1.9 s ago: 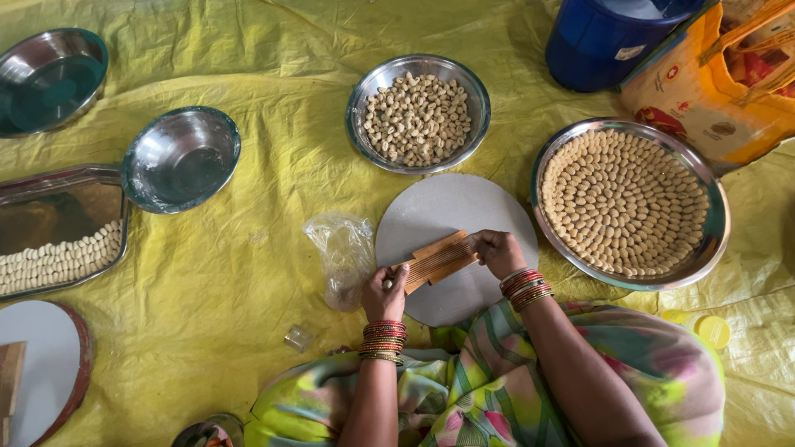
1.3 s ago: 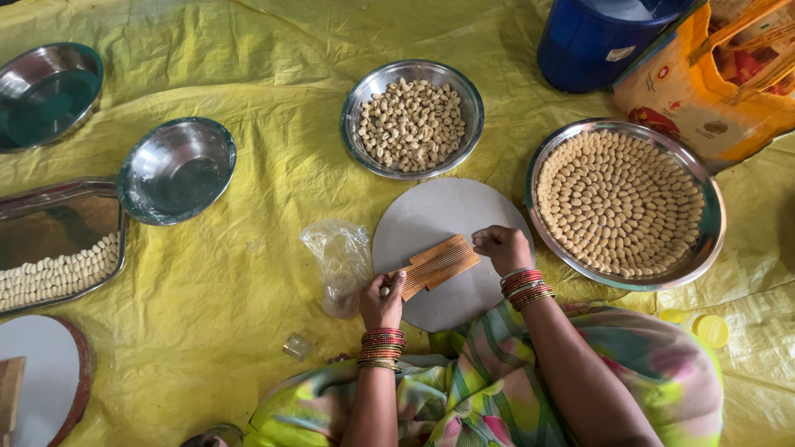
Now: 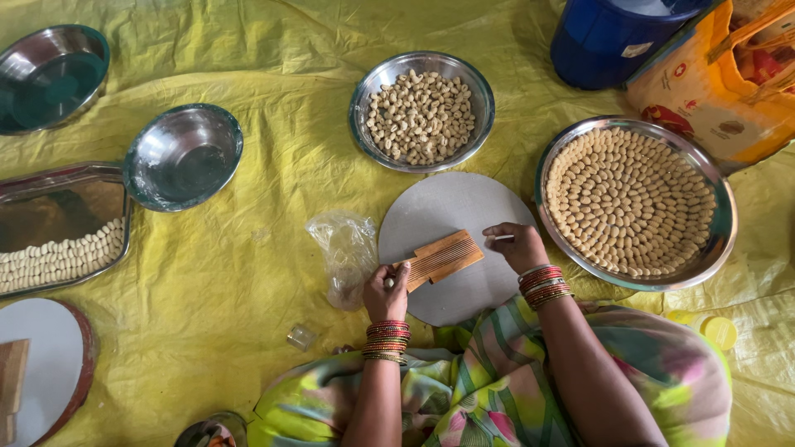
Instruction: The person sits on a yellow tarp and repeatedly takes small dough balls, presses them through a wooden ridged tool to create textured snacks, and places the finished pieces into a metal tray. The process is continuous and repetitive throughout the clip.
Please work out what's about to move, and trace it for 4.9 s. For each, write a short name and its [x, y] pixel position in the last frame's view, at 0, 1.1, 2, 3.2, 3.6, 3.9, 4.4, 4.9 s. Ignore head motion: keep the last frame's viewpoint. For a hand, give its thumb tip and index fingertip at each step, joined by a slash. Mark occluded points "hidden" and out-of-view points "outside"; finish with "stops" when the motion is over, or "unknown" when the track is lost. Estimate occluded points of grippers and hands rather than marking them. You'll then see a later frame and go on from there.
lump of dough: [389, 282] [389, 283] [389, 284] hidden hidden hidden [437, 287] [443, 296]
small dough piece: hidden hidden [456, 254] [473, 245] [459, 253] hidden hidden hidden
left hand: [406, 263]/[402, 280] [407, 262]/[400, 279] [406, 263]/[402, 280] [400, 276]/[386, 268] [401, 274]/[394, 265] [417, 271]/[417, 265] [423, 261]/[438, 246] [444, 268]/[462, 278]
right hand: [487, 242]/[485, 235] [451, 255]/[447, 251] [457, 255]/[458, 248] [480, 244]/[474, 242] [475, 244]/[470, 239] [463, 238]/[460, 232] [449, 300]/[435, 270] [452, 291]/[444, 279]

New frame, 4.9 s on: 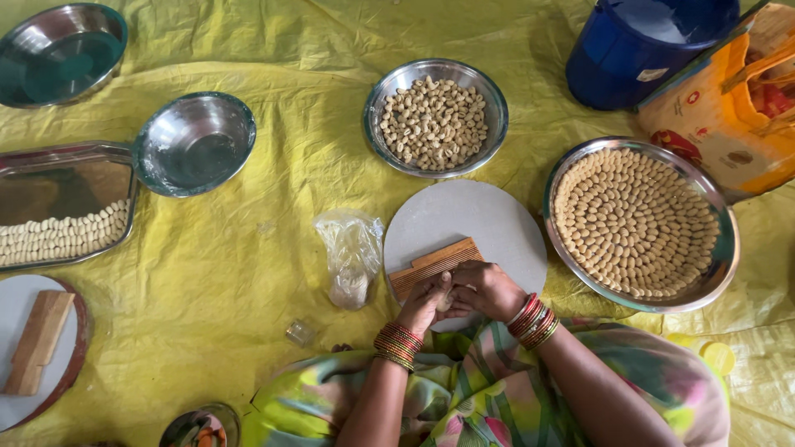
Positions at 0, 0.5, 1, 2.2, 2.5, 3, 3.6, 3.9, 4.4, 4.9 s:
lump of dough: [445, 300] [443, 288] [420, 285] hidden hidden hidden hidden hidden hidden hidden
small dough piece: hidden hidden [490, 239] hidden hidden hidden hidden hidden [446, 274] [455, 268]
left hand: [447, 272]/[464, 283] [452, 277]/[450, 256] [433, 270]/[430, 249] [426, 302]/[407, 278] [432, 298]/[412, 272] [431, 276]/[423, 269] stops
right hand: [454, 295]/[446, 283] [459, 294]/[451, 279] [492, 239]/[493, 228] [486, 243]/[480, 246] [483, 248]/[479, 244] [481, 250]/[475, 248] [455, 266]/[448, 259] [445, 281]/[439, 272] [449, 276]/[448, 267] [463, 269]/[459, 259]

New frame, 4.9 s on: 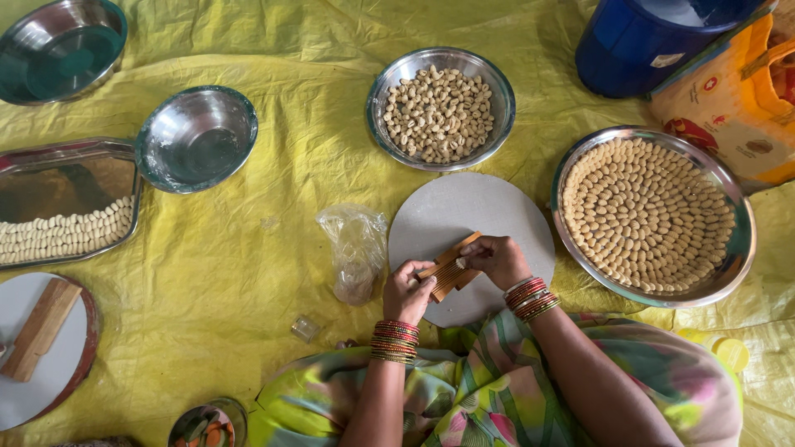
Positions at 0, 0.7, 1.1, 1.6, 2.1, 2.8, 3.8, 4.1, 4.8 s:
small dough piece: [461, 262] [471, 256] [478, 252] [492, 249] hidden hidden hidden hidden hidden
left hand: [434, 277]/[432, 267] [434, 277]/[431, 265] [431, 278]/[430, 265] [416, 275]/[415, 267] [410, 279]/[404, 271] [423, 256]/[436, 245] [447, 265]/[448, 251] [445, 274]/[449, 259] [432, 271]/[435, 260]
right hand: [468, 263]/[465, 253] [479, 256]/[477, 250] [488, 251]/[486, 248] [497, 245]/[495, 246] [488, 252]/[493, 244] [443, 291]/[430, 264] [460, 270]/[452, 260] [461, 271]/[452, 260] [468, 250]/[466, 242]

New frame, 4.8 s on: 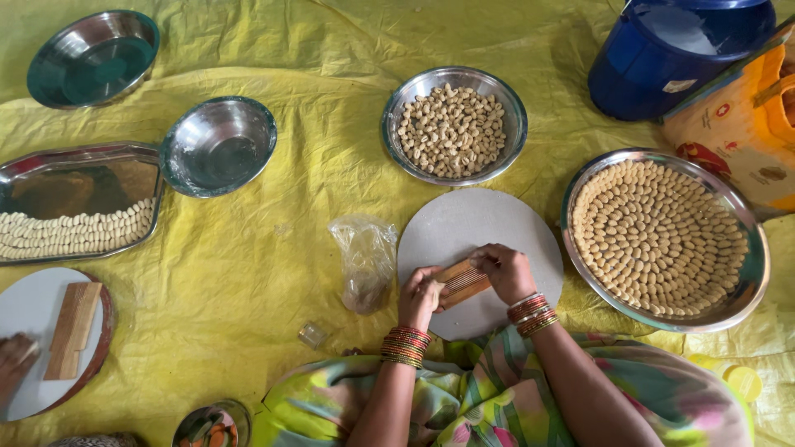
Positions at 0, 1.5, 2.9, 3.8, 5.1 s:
left hand: [439, 280]/[442, 270] [441, 278]/[433, 278] [435, 310]/[414, 280] [435, 276]/[427, 287] [436, 279]/[429, 288]
right hand: [475, 261]/[473, 253] [481, 255]/[479, 241] [500, 252]/[501, 250] [467, 274]/[464, 267] [485, 264]/[484, 260]

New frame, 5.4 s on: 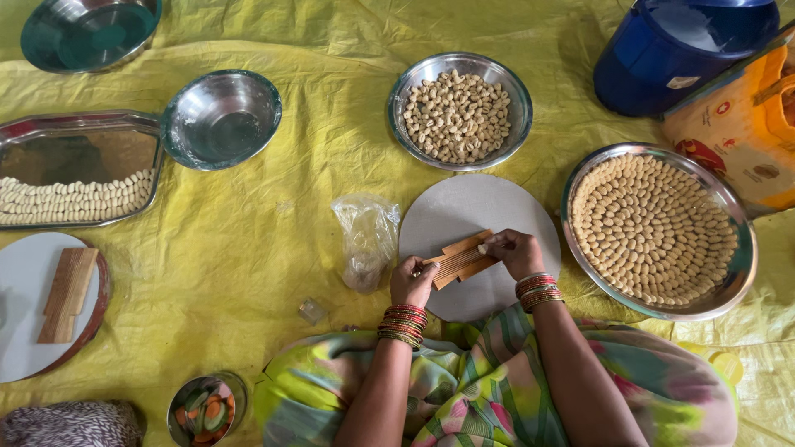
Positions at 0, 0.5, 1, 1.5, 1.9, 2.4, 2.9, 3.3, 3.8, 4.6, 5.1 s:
small dough piece: [482, 248] [486, 248] [501, 231] [518, 210] [493, 226] hidden hidden hidden hidden hidden hidden
left hand: [436, 263]/[430, 270] [432, 266]/[425, 271] [424, 268]/[413, 270] [412, 266]/[400, 257] [430, 262]/[430, 262] [442, 260]/[442, 260] [445, 256]/[449, 239] [456, 262]/[471, 255] [457, 263]/[456, 254] [440, 252]/[445, 265] [458, 268]/[449, 283]
right hand: [489, 248]/[489, 245] [494, 247]/[495, 247] [474, 256]/[486, 247] [523, 223]/[514, 199] [504, 224]/[495, 223] [579, 83]/[576, 48] [457, 279]/[447, 244] [464, 282]/[457, 271] [455, 281]/[459, 269] [516, 241]/[515, 233] [538, 234]/[536, 233]

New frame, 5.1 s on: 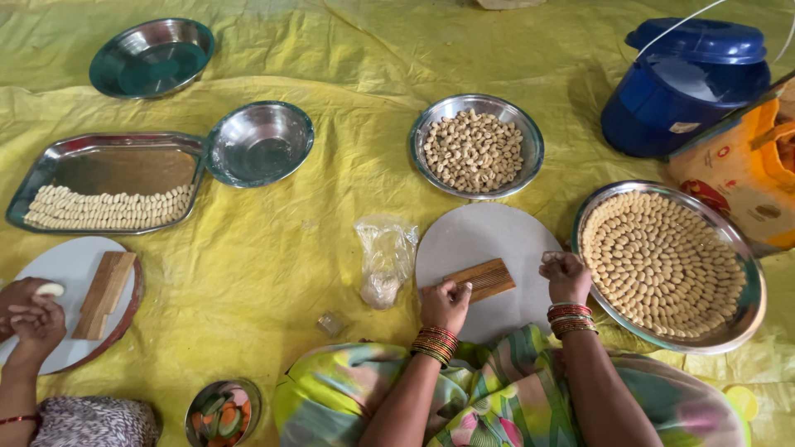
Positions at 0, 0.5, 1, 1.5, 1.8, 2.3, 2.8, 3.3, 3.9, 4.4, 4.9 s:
small dough piece: hidden hidden [524, 264] hidden hidden hidden hidden hidden [471, 281] [477, 280] [484, 280]
left hand: [471, 284]/[461, 298] [446, 281]/[440, 268] [455, 287]/[442, 279] [437, 303]/[427, 279] [438, 308]/[429, 283] [452, 283]/[435, 294] [450, 280]/[437, 293] stops
right hand: [548, 258]/[546, 257] [518, 275]/[509, 267] [524, 262]/[511, 271] [519, 276]/[513, 265] [509, 272]/[505, 268] [505, 271]/[499, 272] [480, 278]/[475, 275] [465, 285]/[464, 277] [474, 282]/[476, 276] [484, 280]/[483, 274] [491, 279]/[493, 277]

